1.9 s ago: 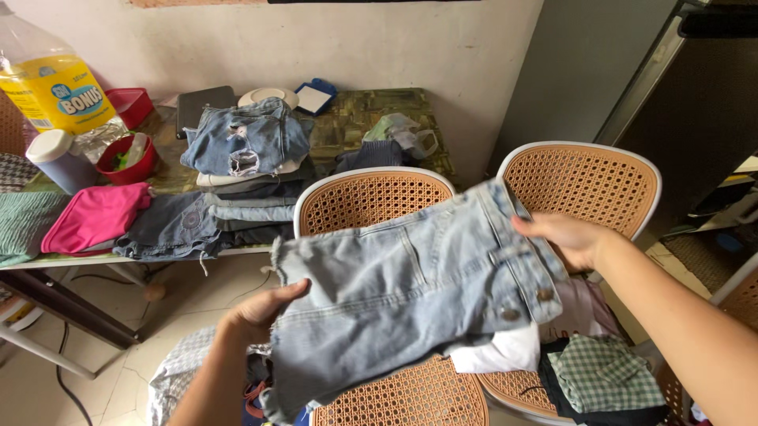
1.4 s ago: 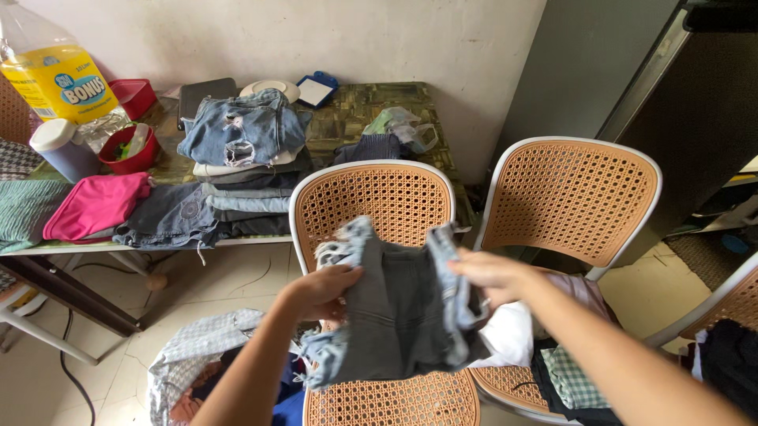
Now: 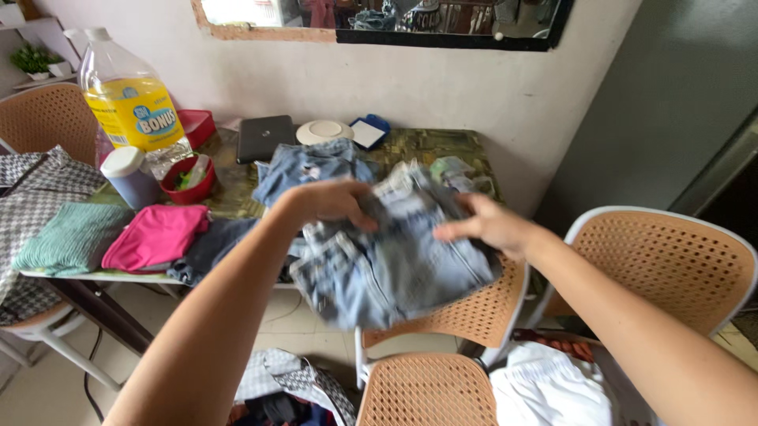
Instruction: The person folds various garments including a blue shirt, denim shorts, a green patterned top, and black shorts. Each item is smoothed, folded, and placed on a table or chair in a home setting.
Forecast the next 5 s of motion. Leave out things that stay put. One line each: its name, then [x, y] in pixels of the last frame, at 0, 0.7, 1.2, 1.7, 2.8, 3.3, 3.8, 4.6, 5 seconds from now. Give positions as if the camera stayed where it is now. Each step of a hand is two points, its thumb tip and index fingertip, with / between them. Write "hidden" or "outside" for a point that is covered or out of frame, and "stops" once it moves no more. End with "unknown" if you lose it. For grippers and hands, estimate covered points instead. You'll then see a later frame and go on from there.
light blue denim shorts: [397, 254] [301, 60] [326, 177] [320, 163] [318, 163] [317, 167] [333, 176] stops
left hand: [373, 232]/[382, 208] [176, 78]/[252, 88] [278, 165]/[269, 169] [270, 144]/[268, 145] [284, 174]/[267, 171] [293, 180]/[275, 188] [313, 199]/[301, 207] [301, 207]/[290, 212] [300, 208]/[286, 217]
right hand: [435, 235]/[434, 208] [354, 24]/[355, 13] [366, 153]/[388, 147] [350, 153]/[359, 143] [333, 188]/[335, 172] [336, 188]/[345, 170] [366, 215]/[377, 198] [363, 221]/[365, 196] [360, 217]/[365, 191]

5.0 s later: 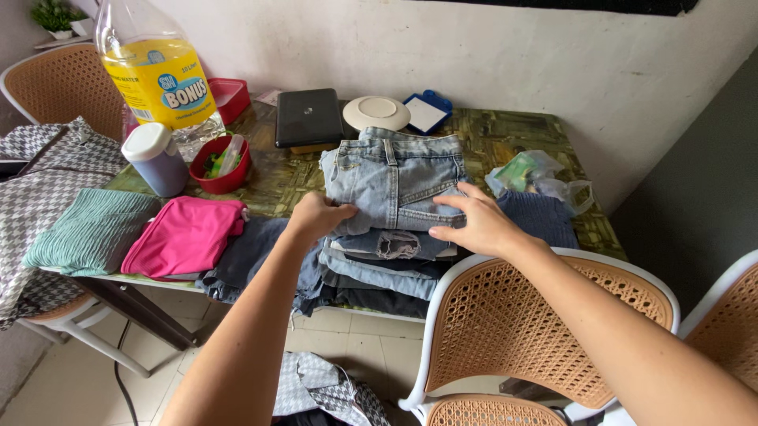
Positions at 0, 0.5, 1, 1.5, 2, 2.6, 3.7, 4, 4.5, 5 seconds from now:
black garment: hidden hidden hidden outside outside outside outside [306, 425] outside outside
left hand: [354, 212]/[334, 219] [367, 197]/[325, 186] [357, 190]/[313, 186] [312, 292]/[273, 288] outside outside outside outside outside/[317, 408] [321, 384]/[334, 369]
right hand: [433, 236]/[438, 199] [435, 232]/[440, 196] [446, 235]/[456, 183] [480, 314]/[482, 309] outside outside outside/[348, 424] [365, 419]/[369, 411] [371, 400]/[370, 390] outside/[379, 399]

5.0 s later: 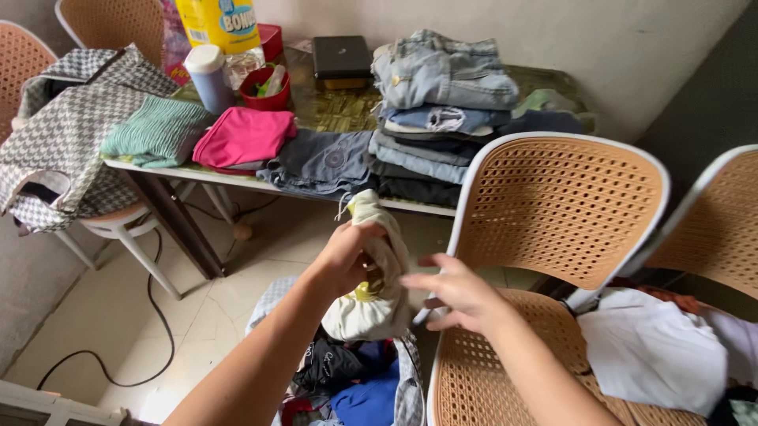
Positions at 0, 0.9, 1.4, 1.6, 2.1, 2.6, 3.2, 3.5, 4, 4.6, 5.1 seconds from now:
olive green shorts with white swirls: [373, 272] [508, 315] [582, 295] [617, 272] [611, 272] [632, 237] [595, 256] [560, 275] [560, 306] [545, 264] [633, 287]
left hand: [384, 229]/[391, 226] [467, 243]/[484, 252] [609, 148]/[673, 176] [669, 136]/[725, 162] [515, 170]/[524, 186] [555, 255]/[564, 266] [484, 227]/[511, 233] [430, 203]/[453, 205] [535, 195]/[551, 201] [559, 184]/[566, 196] [651, 230]/[650, 219]
right hand: [409, 283]/[423, 265] [578, 258]/[592, 229] [600, 246]/[575, 255] [537, 299]/[523, 288] [710, 219]/[640, 215] [736, 148]/[688, 141] [717, 202]/[654, 207] [699, 253]/[685, 256] [627, 325]/[620, 338] [638, 300]/[619, 295] [608, 273]/[582, 251]

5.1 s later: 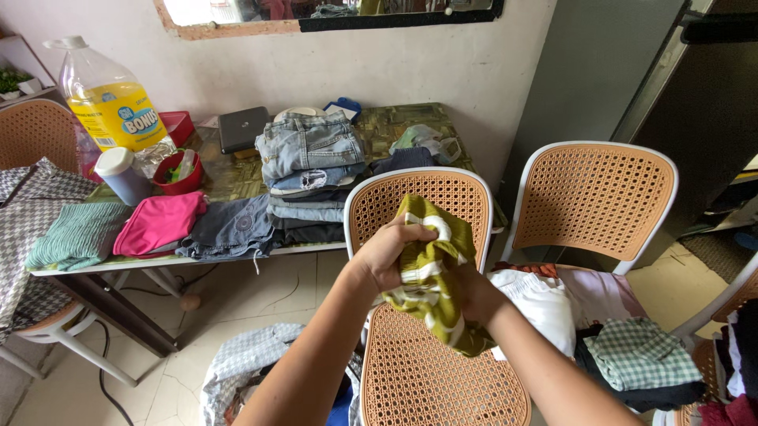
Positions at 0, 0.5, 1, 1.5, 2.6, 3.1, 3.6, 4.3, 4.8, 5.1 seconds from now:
olive green shorts with white swirls: [438, 272] [433, 304] [422, 270] [435, 296] [399, 291] [396, 281] [411, 303] [350, 304] [427, 291] [443, 260]
left hand: [428, 232]/[432, 224] [377, 217]/[382, 240] [349, 199]/[370, 199] [369, 218]/[375, 229] [400, 172]/[410, 180] [312, 225]/[319, 231] [307, 245]/[309, 249] [355, 241]/[360, 210] [393, 237]/[374, 211] [364, 278]/[367, 262]
right hand: [439, 264]/[426, 251] [477, 261]/[448, 253] [496, 243]/[477, 246] [493, 248]/[467, 248] [433, 298]/[424, 289] [490, 268]/[500, 252] [487, 244]/[481, 231] [435, 306]/[418, 263] [423, 200]/[420, 203] [473, 156]/[464, 171]

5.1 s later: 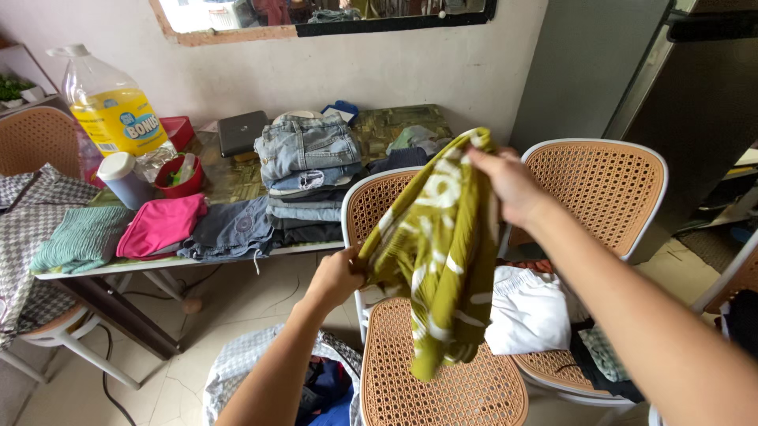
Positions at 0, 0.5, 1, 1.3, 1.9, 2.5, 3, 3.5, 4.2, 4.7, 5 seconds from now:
olive green shorts with white swirls: [438, 254] [441, 253] [429, 267] [416, 260] [413, 280] [402, 278] [405, 286] [388, 288] [375, 252] [409, 272] [405, 288]
left hand: [363, 275]/[365, 259] [339, 248]/[350, 241] [334, 221]/[345, 233] [324, 225]/[322, 213] [334, 203]/[338, 223] [396, 238]/[401, 234] [377, 222]/[378, 222] [398, 221]/[413, 223] [339, 291]/[365, 302] [321, 284]/[335, 290] [314, 273]/[321, 261]
right hand: [464, 152]/[456, 167] [518, 158]/[512, 170] [513, 184]/[508, 181] [513, 194]/[506, 182] [488, 201]/[475, 212] [437, 249]/[421, 228] [441, 246]/[435, 231] [424, 264]/[422, 244] [384, 192]/[377, 212] [482, 204]/[475, 222] [474, 245]/[469, 248]

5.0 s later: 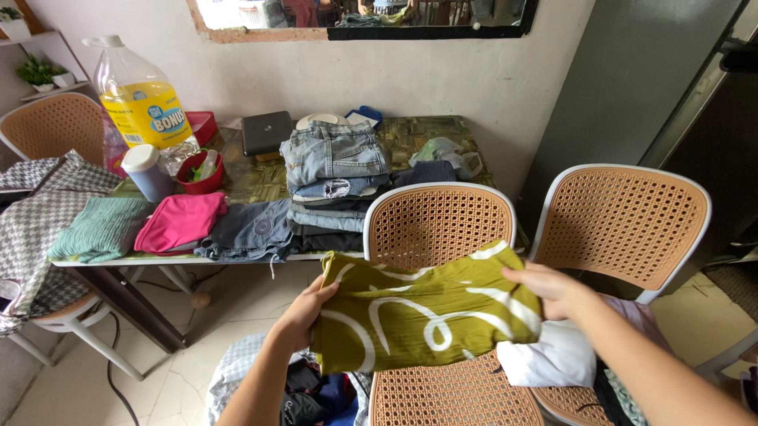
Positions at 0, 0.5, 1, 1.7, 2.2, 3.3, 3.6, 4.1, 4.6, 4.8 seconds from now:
olive green shorts with white swirls: [426, 308] [400, 328] [395, 355] [367, 321] [365, 337] [314, 291] [246, 265] [186, 189] [177, 235] [171, 243]
left hand: [334, 284]/[341, 272] [398, 273]/[405, 278] [396, 343]/[399, 302] [334, 323]/[339, 281] [313, 322]/[312, 301] [271, 277]/[270, 259] [218, 240]/[216, 228] [175, 181]/[187, 156] [163, 204]/[201, 191] [159, 214]/[196, 196]
right hand: [502, 268]/[495, 270] [402, 267]/[398, 292] [386, 291]/[398, 308] [402, 292]/[392, 304] [394, 339]/[389, 311] [366, 272]/[366, 260] [336, 262]/[341, 255] [297, 275]/[315, 269] [197, 232]/[235, 210] [205, 263]/[227, 227]

